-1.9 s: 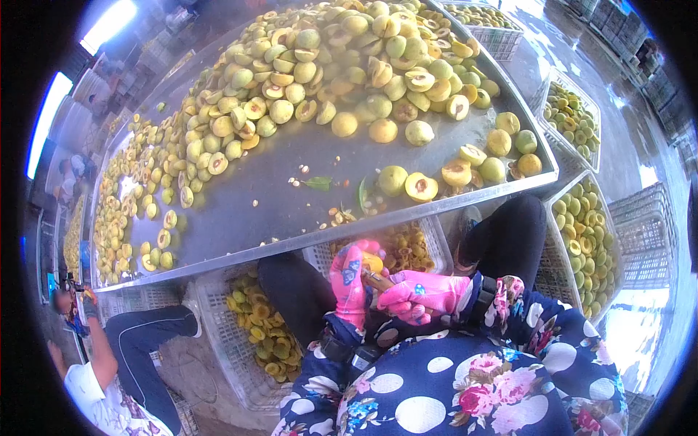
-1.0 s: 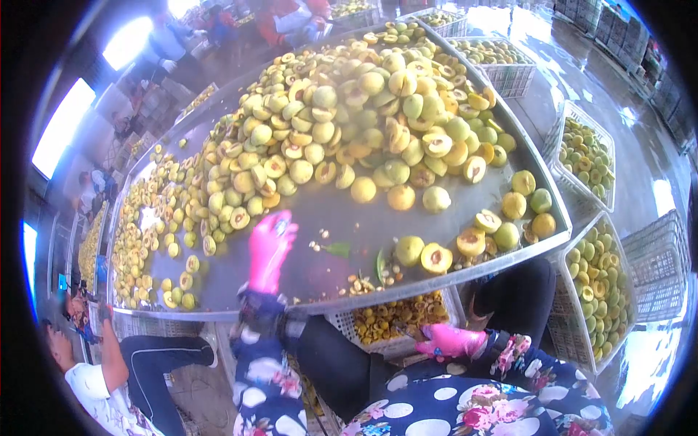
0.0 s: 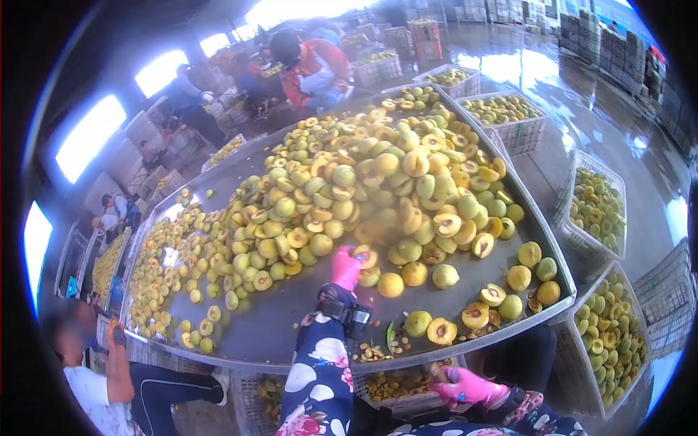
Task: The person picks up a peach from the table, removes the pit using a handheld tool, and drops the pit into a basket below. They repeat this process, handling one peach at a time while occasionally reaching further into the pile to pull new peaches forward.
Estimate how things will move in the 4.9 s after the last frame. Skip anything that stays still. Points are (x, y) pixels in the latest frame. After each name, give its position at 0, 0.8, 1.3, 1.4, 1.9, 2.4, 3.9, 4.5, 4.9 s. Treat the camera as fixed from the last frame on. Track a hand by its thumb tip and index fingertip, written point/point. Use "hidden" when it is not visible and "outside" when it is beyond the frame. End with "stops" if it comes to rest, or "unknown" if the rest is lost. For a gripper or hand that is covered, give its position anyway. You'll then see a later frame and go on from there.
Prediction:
pitting tool: (441, 374) (435, 373) (434, 375) (436, 378) (413, 388) (414, 384) (438, 389) (423, 387) (420, 393)
yellow-green peach half: (370, 286) (422, 378) (388, 377) (384, 378) (393, 378) (401, 379) hidden hidden hidden
yellow peach half: (365, 257) (389, 325) (389, 325) (389, 325) (389, 325) (389, 325) (399, 319) (395, 370) (396, 382)
left hand: (366, 252)/(358, 249) (416, 371)/(423, 360) (370, 367)/(390, 363) (365, 367)/(386, 361) (375, 366)/(396, 358) (388, 366)/(402, 358) (401, 324)/(393, 308) (380, 358)/(398, 349) (379, 366)/(399, 357)
right hand: (433, 387)/(432, 385) (419, 394)/(431, 369) (424, 388)/(423, 377) (428, 394)/(427, 384) (414, 408)/(420, 399) (415, 402)/(420, 392) (435, 400)/(444, 402) (425, 406)/(422, 400) (420, 413)/(421, 405)

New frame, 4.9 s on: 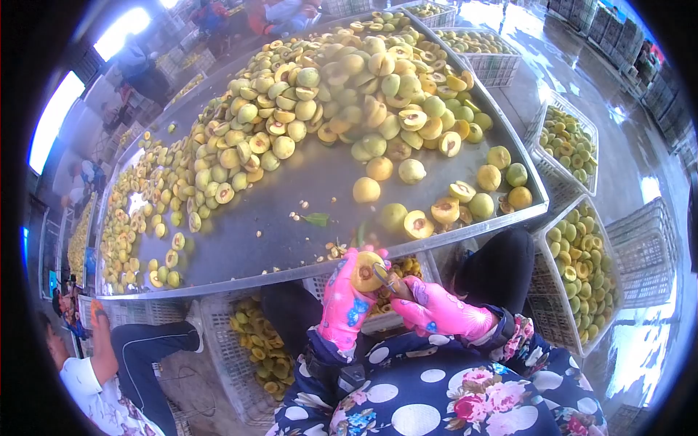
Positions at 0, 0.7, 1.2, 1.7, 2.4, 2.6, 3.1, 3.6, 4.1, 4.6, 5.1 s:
pitting tool: (394, 283) (386, 285) (390, 289) (383, 293) (382, 294) (379, 296) (379, 303) (383, 302) (387, 310) (378, 301) (374, 301)
yellow peach half: (366, 271) (370, 276) (379, 275) (375, 277) (368, 285) (372, 283) (374, 287) (380, 289) (386, 299) (375, 286) (371, 286)
left hand: (346, 255)/(368, 246) (351, 256)/(370, 250) (365, 258)/(376, 255) (363, 261)/(370, 259) (356, 266)/(365, 262) (363, 265)/(369, 262) (368, 269)/(370, 267) (377, 277)/(382, 273) (388, 288)/(393, 287) (365, 274)/(373, 270) (356, 272)/(366, 267)
right hand: (396, 307)/(396, 301) (389, 309)/(389, 302) (395, 307)/(402, 296) (387, 308)/(388, 295) (382, 310)/(386, 312) (380, 314)/(384, 312) (383, 319)/(383, 321) (388, 320)/(405, 328) (394, 328)/(403, 336) (381, 318)/(400, 325) (375, 318)/(393, 326)

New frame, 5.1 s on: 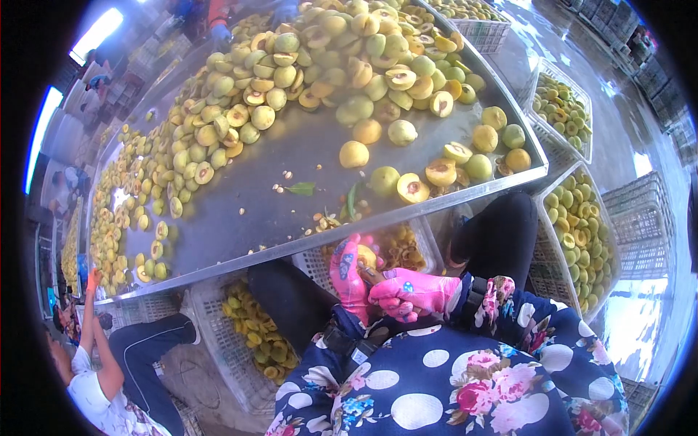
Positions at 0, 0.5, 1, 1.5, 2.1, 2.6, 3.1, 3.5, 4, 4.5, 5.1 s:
pitting tool: (371, 275) (373, 276) (368, 274) (380, 277) (402, 257) (399, 271) (417, 259) (392, 242) (407, 225) (406, 226) (398, 232)
yellow peach half: (366, 257) (369, 257) (364, 257) (372, 262) (351, 267) hidden hidden hidden hidden hidden hidden
yellow peach half: (353, 155) (353, 155) (353, 155) (353, 155) (353, 155) (353, 155) (358, 147) (344, 213) (375, 237) (375, 243) (382, 252)
left hand: (348, 243)/(359, 237) (359, 241)/(366, 237) (344, 241)/(356, 237) (362, 244)/(371, 243) (335, 253)/(350, 248) (221, 286)/(216, 281) (370, 142)/(362, 139) (320, 190)/(356, 189) (355, 235)/(374, 213) (355, 239)/(364, 213) (382, 250)/(380, 230)
right hand: (373, 294)/(394, 300) (374, 293)/(391, 305) (369, 297)/(387, 306) (386, 295)/(393, 297) (398, 272)/(403, 262) (401, 283)/(406, 279) (412, 275)/(418, 272) (399, 264)/(395, 260) (392, 244)/(393, 229) (391, 246)/(392, 233) (386, 250)/(394, 244)

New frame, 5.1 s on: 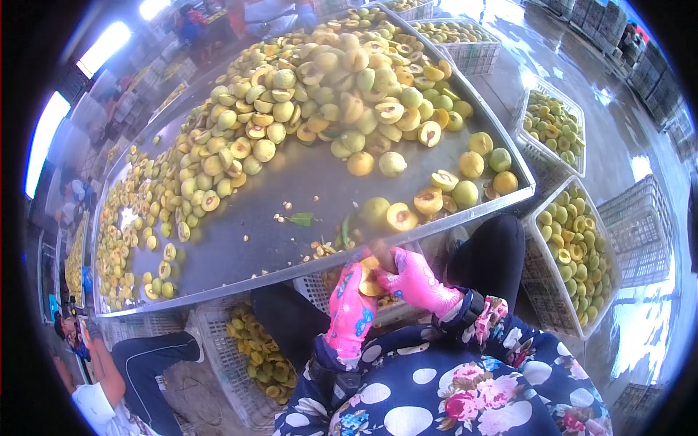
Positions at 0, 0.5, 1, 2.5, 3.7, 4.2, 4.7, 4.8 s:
pitting tool: (385, 258) (379, 286) (375, 285) (361, 296) (388, 271) (380, 275) (380, 279) (378, 280)
yellow peach half: (371, 277) (354, 276) (355, 277) (234, 322) hidden hidden hidden hidden
green peach half: (375, 213) (375, 213) (375, 213) (375, 213) (349, 254) (353, 267) (358, 270) (359, 270)
left hand: (369, 274)/(369, 257) (327, 262)/(347, 247) (331, 263)/(351, 249) (220, 314)/(223, 302) (327, 251)/(351, 226) (332, 252)/(353, 238) (340, 258)/(354, 240) (340, 259)/(354, 242)
right hand: (373, 275)/(382, 269) (382, 309)/(387, 296) (376, 309)/(380, 290) (370, 318)/(370, 319) (388, 292)/(385, 288) (380, 298)/(381, 296) (380, 304)/(380, 296) (379, 305)/(378, 298)

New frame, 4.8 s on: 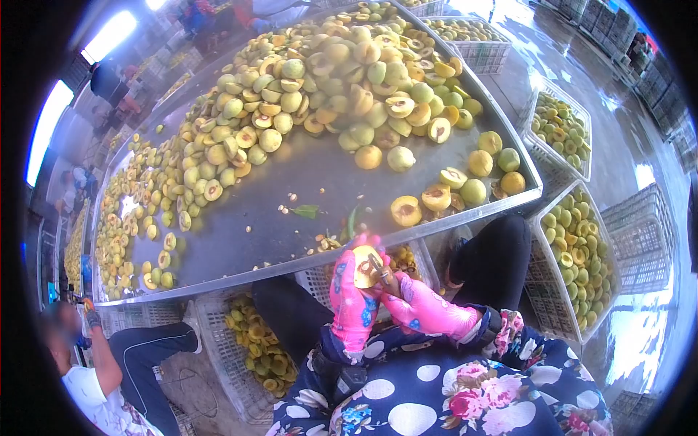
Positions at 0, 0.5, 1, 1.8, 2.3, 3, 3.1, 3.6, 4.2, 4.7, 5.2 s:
pitting tool: (385, 277) (382, 280) (373, 283) (369, 289) (363, 294) (419, 290) (427, 290) (397, 270) (379, 273) (381, 288) (375, 289)
yellow peach half: (406, 210) (406, 210) (406, 210) (406, 210) (406, 210) (410, 207) (414, 204) (360, 250) (359, 264) (368, 273) (328, 278)
left hand: (347, 254)/(362, 236) (350, 258)/(368, 247) (356, 252)/(360, 250) (351, 255)/(355, 251) (335, 257)/(349, 251) (417, 210)/(398, 199) (422, 215)/(409, 202) (348, 242)/(364, 224) (336, 246)/(361, 235) (355, 253)/(375, 253) (302, 267)/(315, 254)
right hand: (385, 302)/(384, 295) (392, 300)/(395, 288) (381, 300)/(380, 288) (373, 309)/(370, 312) (371, 314)/(383, 322) (420, 308)/(427, 302) (428, 303)/(435, 295) (402, 291)/(400, 282) (382, 295)/(384, 287) (387, 306)/(387, 296) (387, 310)/(383, 319)

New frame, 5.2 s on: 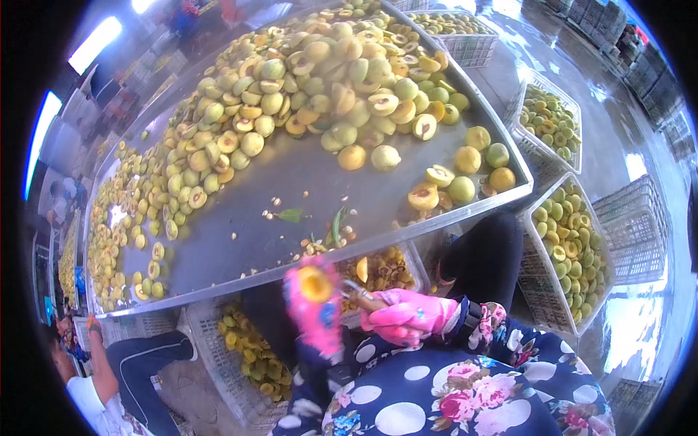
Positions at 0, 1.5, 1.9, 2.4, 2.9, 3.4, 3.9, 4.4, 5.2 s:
pitting tool: (361, 298) (377, 261) (363, 271) (361, 277) (360, 279) (360, 284) (391, 287) (420, 258) (385, 260)
orange-yellow peach half: (351, 157) (346, 244) (348, 257) (348, 258) (346, 261) (293, 274) hidden hidden hidden
pale green peach half: (385, 158) (385, 158) (385, 158) (385, 158) (385, 158) (385, 158) (385, 158) (370, 183) (361, 250)
left hand: (287, 274)/(300, 261) (316, 226)/(353, 222) (327, 239)/(357, 237) (326, 248)/(349, 241) (324, 253)/(344, 239) (267, 266)/(288, 248) (354, 177)/(337, 158) (358, 158)/(381, 161) (340, 232)/(362, 217)
right hand: (374, 319)/(371, 327) (381, 285)/(380, 278) (370, 293)/(374, 282) (370, 295)/(374, 283) (366, 301)/(362, 299) (376, 303)/(375, 312) (395, 304)/(403, 305) (421, 274)/(415, 273) (387, 289)/(390, 278)

